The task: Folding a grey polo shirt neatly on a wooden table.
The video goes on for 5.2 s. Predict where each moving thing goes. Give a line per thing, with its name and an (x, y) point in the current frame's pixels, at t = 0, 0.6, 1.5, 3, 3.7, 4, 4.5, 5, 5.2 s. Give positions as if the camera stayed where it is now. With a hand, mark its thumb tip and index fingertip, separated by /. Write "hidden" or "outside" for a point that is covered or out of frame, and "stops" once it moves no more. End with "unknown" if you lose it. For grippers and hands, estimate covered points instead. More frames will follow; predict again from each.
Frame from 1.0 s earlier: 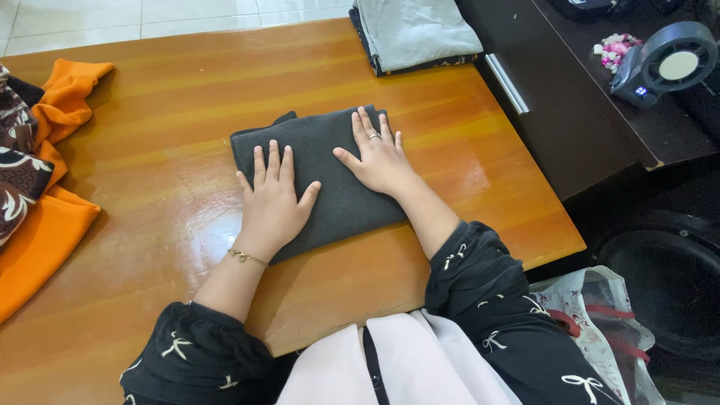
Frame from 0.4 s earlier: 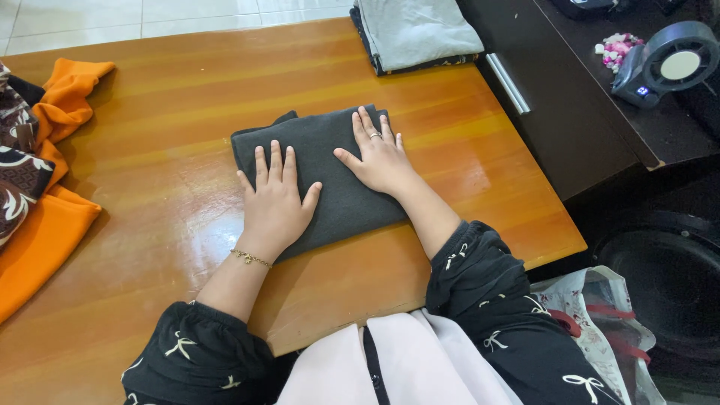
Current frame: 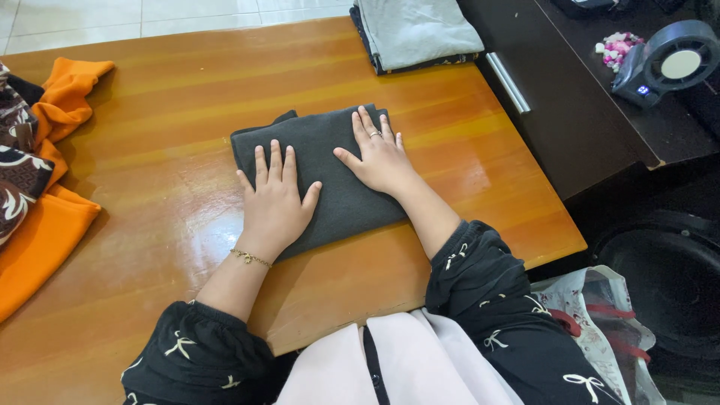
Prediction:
left hand: (319, 183)/(291, 151) (321, 183)/(293, 148) (332, 186)/(326, 152) (330, 186)/(326, 159) (331, 186)/(326, 167) (331, 186)/(326, 169) (330, 188)/(322, 181) (330, 184)/(309, 149) (330, 182)/(309, 147)
right hand: (335, 149)/(356, 118) (328, 155)/(341, 119) (328, 160)/(330, 121) (325, 160)/(329, 121) (328, 171)/(321, 129) (328, 173)/(319, 130) (326, 171)/(318, 130) (328, 152)/(338, 116) (329, 145)/(341, 112)

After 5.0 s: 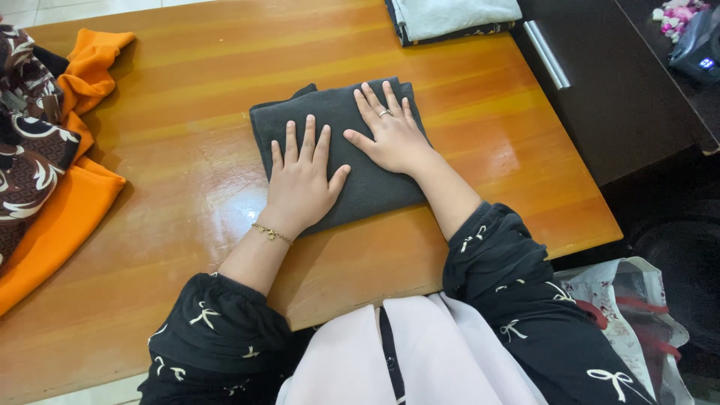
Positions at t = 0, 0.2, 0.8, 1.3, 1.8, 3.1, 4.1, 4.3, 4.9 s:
folded dark grey polo shirt: (341, 154) (341, 154) (341, 154) (341, 154) (341, 154) (341, 154) (260, 142) (345, 61) (406, 89)
folded clothes stack with light grey top: (452, 15) (452, 15) (452, 15) (452, 15) (452, 15) (375, 101) (404, 96) (404, 96) hidden
left hand: (347, 166)/(326, 129) (347, 164)/(326, 127) (347, 163)/(326, 125) (347, 163)/(326, 126) (342, 163)/(322, 124) (176, 182)/(165, 192) (172, 154)/(117, 92) (252, 78)/(193, 9) (342, 98)/(316, 55)
right hand: (345, 132)/(356, 94) (347, 125)/(359, 90) (362, 111)/(392, 86) (361, 112)/(391, 87) (383, 101)/(393, 84) (341, 179)/(358, 181) (357, 140)/(366, 92) (456, 60)/(482, 6) (484, 70)/(488, 45)

